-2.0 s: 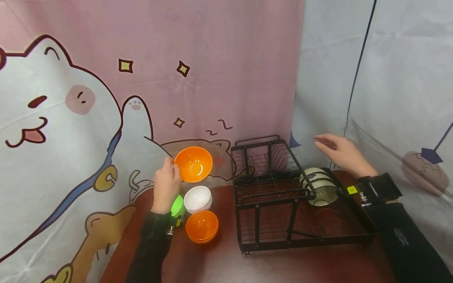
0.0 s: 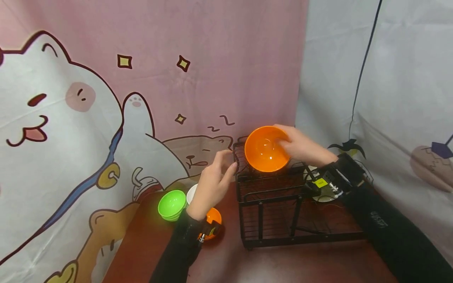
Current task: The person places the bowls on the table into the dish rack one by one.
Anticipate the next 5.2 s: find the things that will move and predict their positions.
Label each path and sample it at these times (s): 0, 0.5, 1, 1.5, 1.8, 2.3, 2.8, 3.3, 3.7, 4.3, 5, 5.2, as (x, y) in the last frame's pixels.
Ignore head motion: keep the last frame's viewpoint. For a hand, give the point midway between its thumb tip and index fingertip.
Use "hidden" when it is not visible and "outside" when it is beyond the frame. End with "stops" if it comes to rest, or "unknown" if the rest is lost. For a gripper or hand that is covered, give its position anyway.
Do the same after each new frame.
orange plastic bowl: (268, 149) (303, 143) (322, 145) (329, 162) (329, 174) (328, 189) (326, 191) (325, 198) (326, 198) (328, 198) (332, 202) (332, 202)
left hand: (232, 160) (195, 196) (182, 241) (187, 246) (189, 248) (189, 249) (189, 248) (189, 248) (189, 248) (189, 248) (187, 241) (186, 228)
right hand: (270, 138) (306, 131) (327, 135) (338, 151) (340, 165) (334, 181) (333, 190) (334, 197) (336, 199) (336, 191) (333, 191) (330, 192)

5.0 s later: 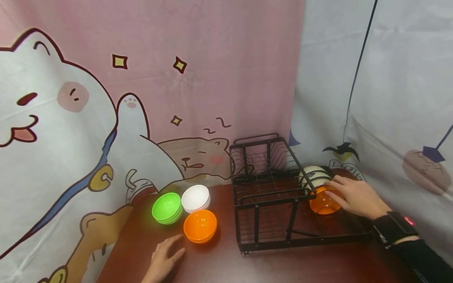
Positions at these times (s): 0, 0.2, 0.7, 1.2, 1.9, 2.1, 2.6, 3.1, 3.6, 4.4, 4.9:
orange plastic bowl: (200, 225) (200, 225) (200, 225) (187, 198) (203, 162) (224, 156) (247, 161) (250, 162) (257, 160) (325, 150) (331, 166)
left hand: (181, 244) (181, 231) (182, 231) (167, 202) (184, 163) (203, 154) (226, 157) (230, 164) (231, 171) (183, 215) (178, 235)
right hand: (328, 194) (325, 194) (324, 192) (325, 155) (300, 136) (276, 138) (251, 153) (256, 154) (265, 149) (333, 140) (343, 158)

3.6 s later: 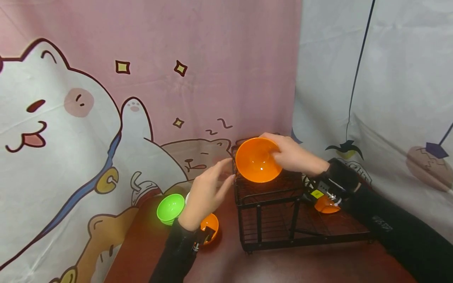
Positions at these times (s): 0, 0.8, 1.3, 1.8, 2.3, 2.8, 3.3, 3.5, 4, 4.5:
orange plastic bowl: (258, 160) (326, 148) (333, 164) (332, 181) (332, 195) (329, 199) (327, 198) (328, 200) stops
left hand: (231, 171) (186, 216) (182, 235) (187, 248) stops
right hand: (265, 149) (334, 139) (345, 156) (340, 176) (335, 189) (333, 198) (334, 201) stops

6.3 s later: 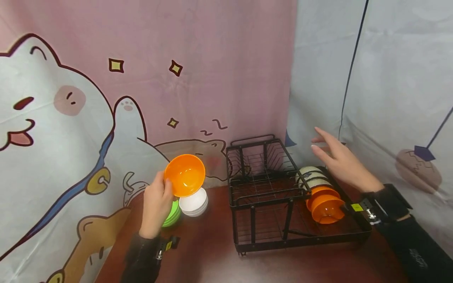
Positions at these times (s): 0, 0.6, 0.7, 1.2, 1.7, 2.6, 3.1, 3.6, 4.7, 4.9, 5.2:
orange plastic bowl: (184, 175) (238, 168) (241, 168) (243, 171) (264, 156) (311, 153) (336, 173) (334, 204) (328, 212) (328, 213) (330, 216)
left hand: (167, 177) (217, 162) (220, 163) (224, 166) (209, 197) (204, 250) stops
right hand: (314, 139) (246, 155) (244, 158) (248, 161) (270, 148) (315, 142) (344, 165) (344, 198) (335, 213) stops

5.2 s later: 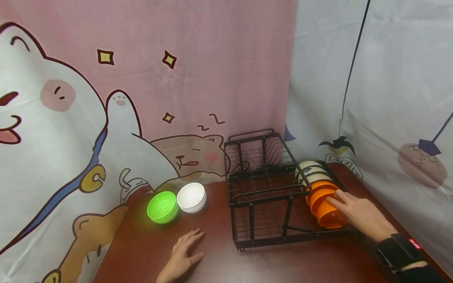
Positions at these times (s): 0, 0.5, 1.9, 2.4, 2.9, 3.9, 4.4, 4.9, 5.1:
green plastic bowl: (162, 205) (162, 205) (162, 205) (162, 206) (157, 198) (192, 151) (235, 156) (240, 154) (250, 149)
left hand: (202, 247) (202, 247) (143, 209) (143, 217) (137, 204) (168, 150) (210, 149) (220, 151) (221, 151)
right hand: (337, 210) (331, 211) (328, 169) (326, 172) (327, 163) (289, 123) (238, 147) (248, 145) (257, 138)

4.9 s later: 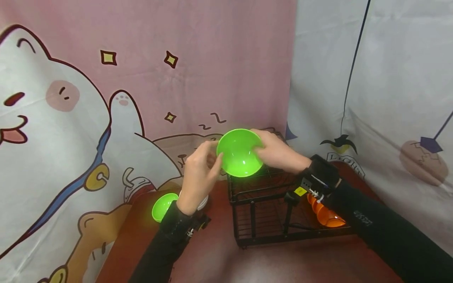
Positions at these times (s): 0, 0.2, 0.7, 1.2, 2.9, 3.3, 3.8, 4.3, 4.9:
green plastic bowl: (241, 153) (251, 148) (313, 131) (325, 149) hidden hidden (277, 177) stops
left hand: (221, 149) (222, 149) (196, 200) (198, 234) (198, 236) (198, 236) (198, 235) (177, 219) (149, 216)
right hand: (249, 144) (258, 137) (317, 124) (332, 140) unknown

